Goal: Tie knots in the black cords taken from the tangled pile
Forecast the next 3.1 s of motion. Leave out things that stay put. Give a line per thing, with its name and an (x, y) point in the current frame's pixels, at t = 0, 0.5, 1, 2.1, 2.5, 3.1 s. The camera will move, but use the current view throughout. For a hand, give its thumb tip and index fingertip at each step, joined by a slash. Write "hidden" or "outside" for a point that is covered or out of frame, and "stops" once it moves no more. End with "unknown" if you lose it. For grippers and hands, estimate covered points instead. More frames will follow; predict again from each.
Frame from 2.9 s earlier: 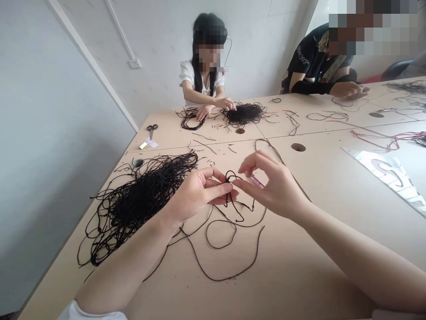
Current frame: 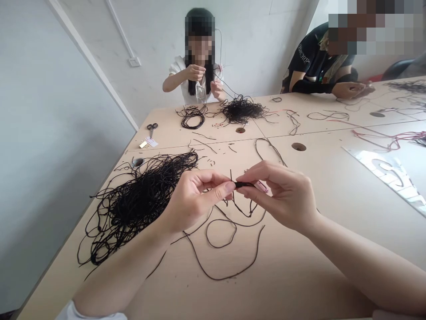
black cord with sliding knot: (240, 196) (238, 200) (236, 203) (242, 205) stops
left hand: (235, 185)/(237, 192) (232, 184)/(229, 195) (234, 189)/(230, 198) (236, 189)/(233, 202) (239, 190)/(235, 205) (236, 191)/(236, 205)
right hand: (241, 188)/(241, 185) (240, 188)/(232, 189) (237, 190)/(236, 192) (239, 190)/(241, 196) stops

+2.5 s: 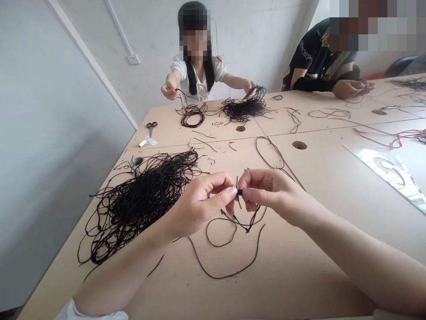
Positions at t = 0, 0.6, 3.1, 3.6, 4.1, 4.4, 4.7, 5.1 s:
black cord with sliding knot: (242, 206) (241, 206) (229, 205) (228, 207) (227, 209) (229, 209) (230, 209) (234, 212)
black cord with red bead: hidden hidden (165, 122) (145, 136) (92, 143) (171, 191) stops
left hand: (239, 189)/(235, 205) (236, 190)/(237, 204) (165, 118)/(161, 111) (139, 136)/(137, 129) (93, 146)/(91, 139) (160, 182)/(164, 169) (190, 165)/(192, 162) (234, 194)/(230, 200)
right hand: (239, 191)/(242, 196) (239, 192)/(241, 195) (230, 179)/(231, 182) (230, 181)/(232, 184) (229, 182)/(232, 184) (229, 183)/(232, 185) (230, 182)/(234, 187) (230, 192)/(232, 195)

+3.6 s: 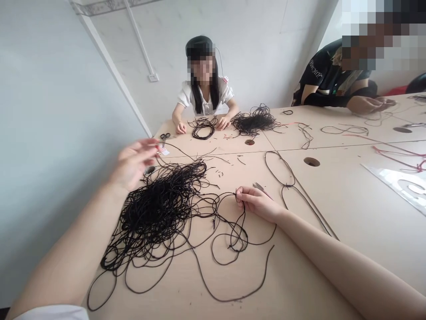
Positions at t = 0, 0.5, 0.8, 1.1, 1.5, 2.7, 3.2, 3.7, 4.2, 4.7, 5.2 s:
black cord with red bead: (160, 148) (116, 152) (180, 199) stops
left hand: (157, 149)/(156, 142) (118, 157)/(117, 150) (172, 191)/(175, 178) (201, 179)/(202, 175) (242, 209)/(238, 214) (228, 197)/(227, 205) (231, 199)/(230, 206) (230, 199)/(231, 206) (232, 200)/(232, 208) stops
right hand: (238, 195)/(240, 198) (238, 196)/(240, 198) (238, 196)/(240, 199) (239, 196)/(242, 201) (238, 206)/(240, 210) (236, 197)/(237, 203) (235, 200)/(236, 203) (236, 201)/(236, 203) stops

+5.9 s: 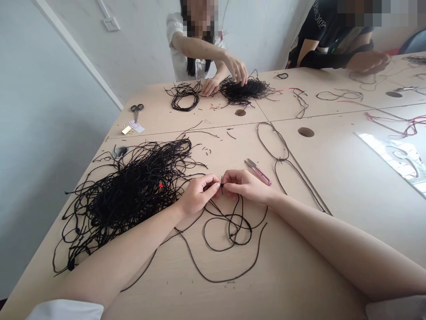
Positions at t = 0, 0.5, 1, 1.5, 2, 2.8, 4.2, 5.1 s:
black cord with sliding knot: (232, 210) (233, 210) (232, 209) (232, 202) (228, 204) (227, 208) (230, 205) (232, 196)
left hand: (221, 184)/(221, 193) (221, 186)/(221, 193) (220, 184)/(220, 190) (213, 181)/(212, 187) (213, 176)/(214, 181) (212, 183)/(215, 185) (220, 172)/(220, 181) (220, 172)/(213, 168)
right hand: (226, 187)/(226, 189) (224, 188)/(226, 190) (223, 183)/(225, 188) (227, 175)/(228, 180) (225, 178)/(226, 184) (226, 178)/(225, 185) (225, 179)/(223, 171) (250, 167)/(260, 174)

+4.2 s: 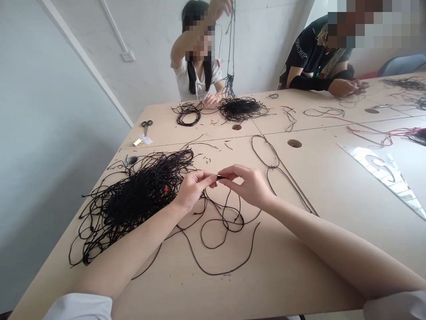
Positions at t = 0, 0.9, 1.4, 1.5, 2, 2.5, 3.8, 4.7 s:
black cord with sliding knot: (226, 203) (227, 195) (213, 178) (214, 179) (223, 190) (224, 190) (228, 194) (229, 195)
pink thread snips: (251, 177) (251, 177) (249, 172) (249, 170) (242, 166) (237, 175) (233, 181) (231, 184)
left hand: (217, 175)/(217, 183) (217, 174)/(212, 172) (207, 166)/(206, 161) (208, 167)/(207, 162) (222, 186)/(223, 171) (223, 188)/(223, 172) (227, 192)/(228, 176) (227, 195)/(229, 179)
right hand: (222, 181)/(220, 174) (244, 172)/(253, 178) (255, 178)/(255, 182) (258, 175)/(256, 178) (247, 160)/(248, 181) (238, 172)/(234, 187) (228, 179)/(234, 194) (226, 181)/(234, 195)

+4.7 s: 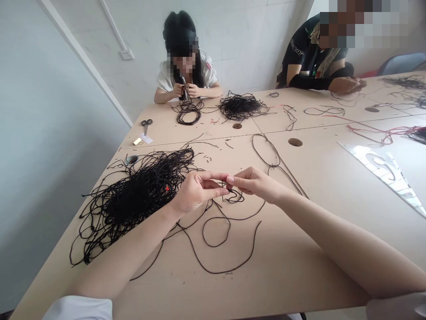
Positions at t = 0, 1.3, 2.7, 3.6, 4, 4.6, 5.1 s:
black cord with sliding knot: (231, 194) (232, 193) (227, 190) (222, 184) stops
pink thread snips: (233, 182) (233, 182) (239, 166) (232, 170) (229, 178) (227, 180) (228, 185)
left hand: (229, 194)/(231, 177) (229, 192)/(229, 177) (229, 186)/(229, 190) (216, 172)/(219, 174) (216, 175)/(219, 174) (216, 176)/(217, 176) (221, 179)/(220, 181)
right hand: (227, 179)/(236, 194) (229, 179)/(237, 193) (232, 171)/(231, 176) (235, 163)/(231, 182) (226, 174)/(224, 188) (225, 175)/(231, 190) (225, 175)/(230, 192)

